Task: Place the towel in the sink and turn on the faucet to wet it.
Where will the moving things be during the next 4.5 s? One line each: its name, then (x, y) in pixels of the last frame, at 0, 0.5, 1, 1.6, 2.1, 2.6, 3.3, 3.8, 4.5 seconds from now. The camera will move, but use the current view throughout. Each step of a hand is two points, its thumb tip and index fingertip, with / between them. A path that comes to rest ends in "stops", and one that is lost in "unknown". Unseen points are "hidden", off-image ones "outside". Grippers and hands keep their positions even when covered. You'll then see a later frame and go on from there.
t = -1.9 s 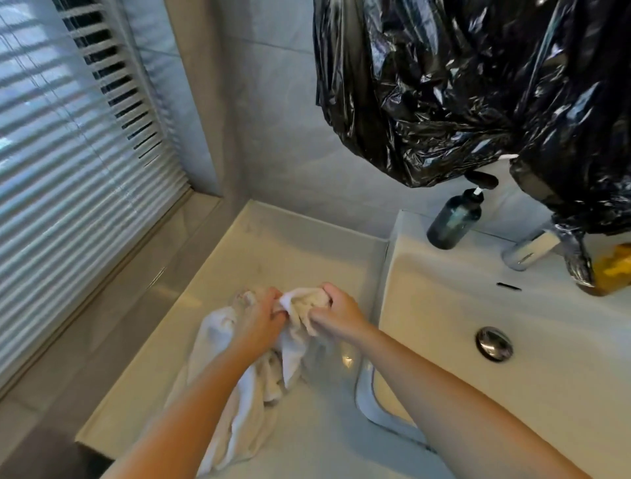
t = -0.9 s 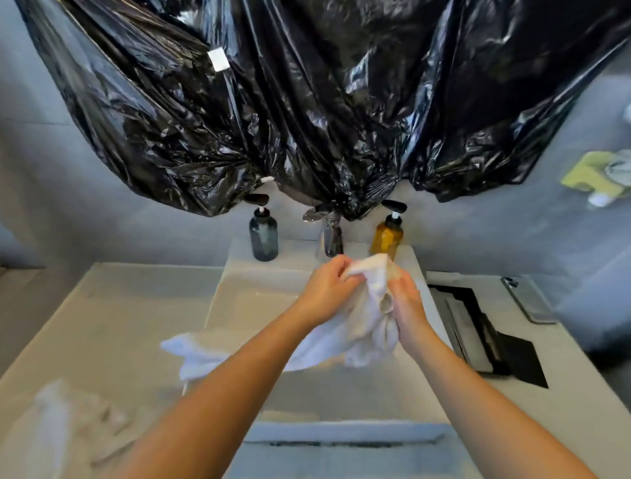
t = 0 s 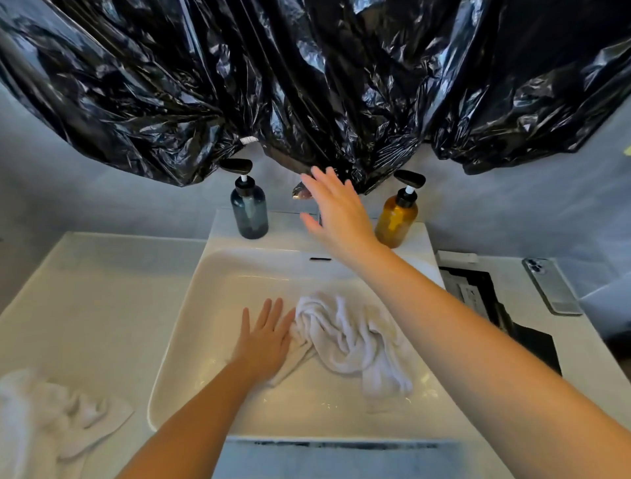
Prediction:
white towel: (345, 338) (341, 343) (354, 333) (336, 335) (333, 333) (331, 329) (332, 312) (333, 336) (335, 327)
plastic-wrapped faucet lever: (308, 190) (325, 173) stops
left hand: (290, 325)/(285, 320) (301, 357)/(294, 317) (315, 321)/(314, 288) (318, 270)/(323, 284) (326, 264)/(321, 281) (278, 299)/(287, 290) (324, 275)/(325, 265) (327, 261)/(328, 279) (313, 327)/(311, 296)
right hand: (306, 213)/(306, 182) (354, 270)/(350, 256) (344, 314)/(349, 285) (345, 266)/(334, 280) (335, 272)/(324, 278) (331, 323)/(338, 294) (340, 274)/(336, 259) (336, 261)/(330, 269) (333, 294)/(335, 286)

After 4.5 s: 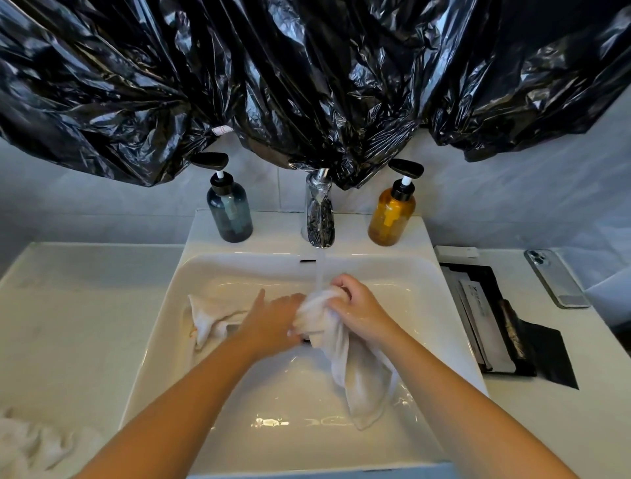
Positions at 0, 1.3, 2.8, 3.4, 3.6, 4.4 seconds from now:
white towel: (330, 336) (318, 338) (306, 322) (300, 313) (297, 303) (297, 342)
left hand: (306, 337)/(303, 302) (311, 274)/(313, 285) (296, 268)/(299, 280) (294, 245)/(292, 267) (289, 238)/(284, 257) (307, 261)/(307, 279)
right hand: (326, 300)/(328, 291) (309, 268)/(305, 274) (324, 263)/(308, 276) (311, 323)/(324, 280) (307, 334)/(308, 302) (306, 266)/(299, 279)

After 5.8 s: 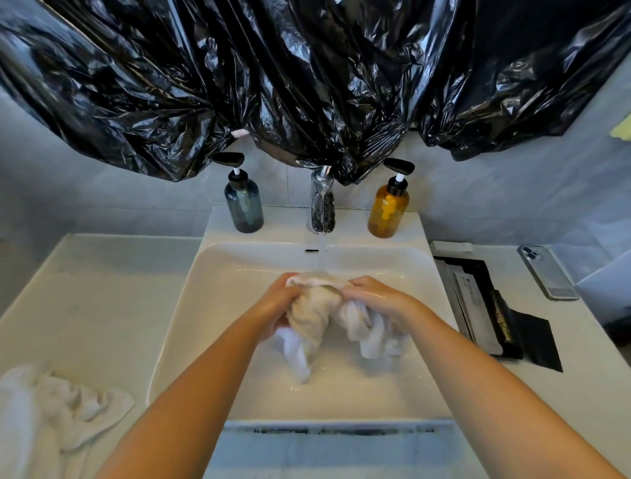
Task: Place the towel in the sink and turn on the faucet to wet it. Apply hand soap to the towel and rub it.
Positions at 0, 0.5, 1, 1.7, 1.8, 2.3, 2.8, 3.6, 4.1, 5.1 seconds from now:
white towel: (325, 314) (331, 304) (318, 345) (327, 357) (325, 359) (325, 363) (318, 352) stops
amber soap pump bottle: (388, 207) (388, 207) (388, 207) (388, 207) (388, 207) (395, 226) (355, 314) (321, 322) (320, 322) (329, 314)
left hand: (306, 293)/(311, 280) (347, 268)/(346, 252) (278, 332)/(277, 313) (260, 344)/(279, 338) (260, 345)/(280, 339) (263, 349)/(284, 336) (344, 289)/(351, 267) (287, 250)/(304, 270) (293, 256)/(309, 277) (297, 260)/(314, 282)
right hand: (337, 293)/(343, 301) (332, 323)/(331, 276) (348, 343)/(334, 328) (358, 213)/(356, 188) (390, 230)/(407, 211) (374, 234)/(400, 214) (334, 333)/(351, 295) (309, 338)/(323, 298) (307, 338)/(322, 298) (318, 335)/(326, 288)

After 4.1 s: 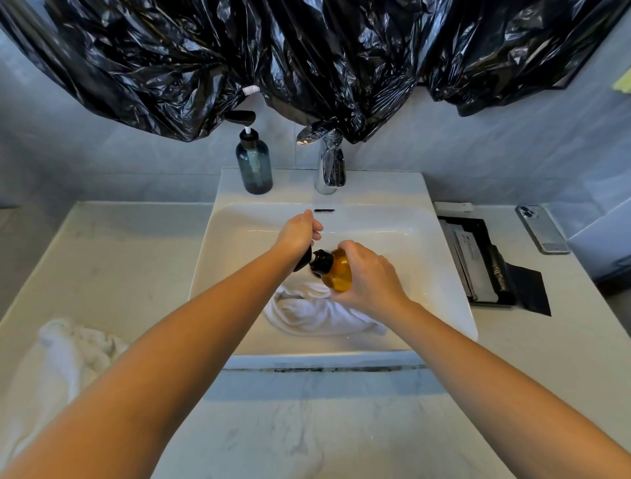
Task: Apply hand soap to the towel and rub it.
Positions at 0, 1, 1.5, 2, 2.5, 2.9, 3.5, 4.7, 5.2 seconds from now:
white towel: (315, 311) (315, 311) (315, 311) (315, 311) (315, 311) (315, 311) (339, 306) (320, 312) (324, 317)
amber soap pump bottle: (335, 269) (345, 260) (381, 268) (403, 270) (429, 273) (432, 262) (403, 205) (391, 167) (391, 167)
left hand: (306, 213)/(322, 232) (310, 215)/(327, 235) (341, 218)/(364, 249) (365, 224)/(385, 252) (381, 224)/(397, 255) (359, 223)/(384, 253) (311, 295)/(316, 294) (305, 279)/(294, 280) (303, 280)/(298, 283)
right hand: (322, 285)/(335, 249) (333, 281)/(339, 239) (367, 284)/(372, 246) (384, 286)/(392, 248) (410, 287)/(417, 250) (411, 279)/(422, 244) (383, 215)/(402, 185) (332, 290)/(331, 271) (330, 293)/(337, 285)

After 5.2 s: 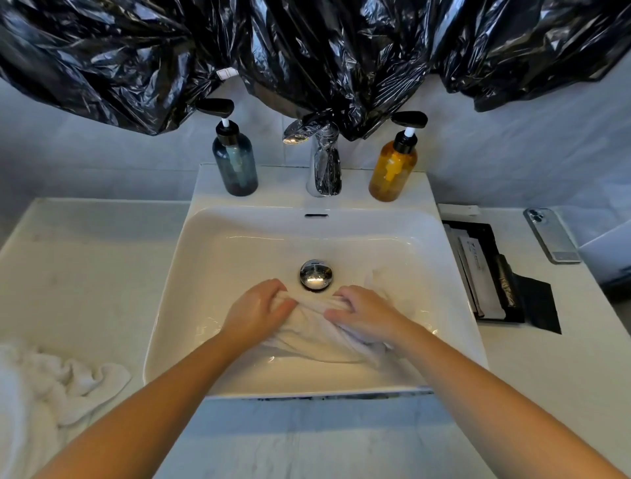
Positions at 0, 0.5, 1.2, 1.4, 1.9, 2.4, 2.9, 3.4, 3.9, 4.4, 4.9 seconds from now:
white towel: (315, 329) (342, 319) (336, 326) (346, 312) (341, 316) (347, 328) (347, 311) (338, 316) (346, 324) (344, 305) (340, 312)
left hand: (291, 299)/(285, 300) (336, 259)/(344, 276) (347, 317)/(333, 291) (346, 281)/(343, 264) (343, 249)/(344, 260) (356, 249)/(352, 269) (321, 291)/(325, 288) (339, 257)/(332, 276) (346, 242)/(347, 265) (344, 267)/(332, 246) (340, 233)/(335, 251)
right hand: (321, 313)/(330, 302) (361, 253)/(357, 271) (355, 311)/(351, 288) (375, 264)/(367, 256) (361, 238)/(359, 252) (362, 245)/(361, 254) (388, 261)/(388, 262) (345, 236)/(337, 254) (345, 250)/(348, 259) (350, 268)/(342, 257) (337, 230)/(326, 241)

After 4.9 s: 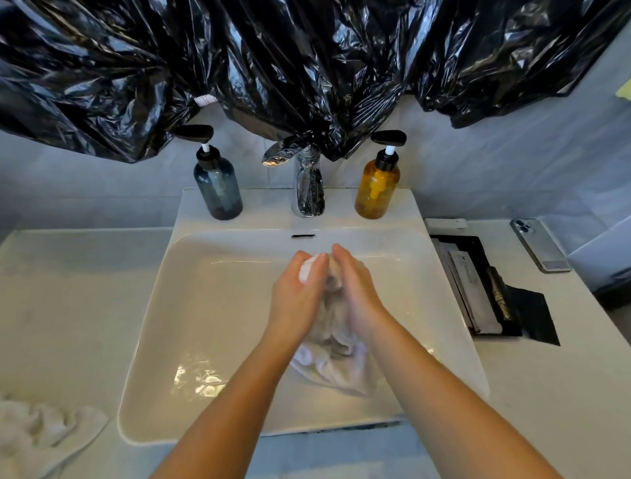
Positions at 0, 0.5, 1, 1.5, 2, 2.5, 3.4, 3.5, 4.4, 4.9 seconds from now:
white towel: (330, 336) (323, 333) (343, 308) (327, 345) (313, 345) (344, 321) (317, 312) (335, 319) (345, 314) (320, 311)
left hand: (326, 254)/(321, 272) (313, 247)/(321, 268) (306, 286)/(318, 269) (334, 281)/(326, 297) (302, 257)/(302, 282) (342, 317)/(325, 293) (300, 258)/(300, 275) (318, 276)/(314, 292) (324, 318)/(315, 288) (304, 274)/(301, 274)
right hand: (323, 250)/(313, 262) (326, 272)/(320, 278) (361, 283)/(354, 268) (314, 272)/(313, 292) (318, 274)/(305, 284) (366, 252)/(360, 259) (304, 269)/(309, 277) (329, 259)/(331, 268) (338, 274)/(351, 275) (324, 256)/(306, 267)

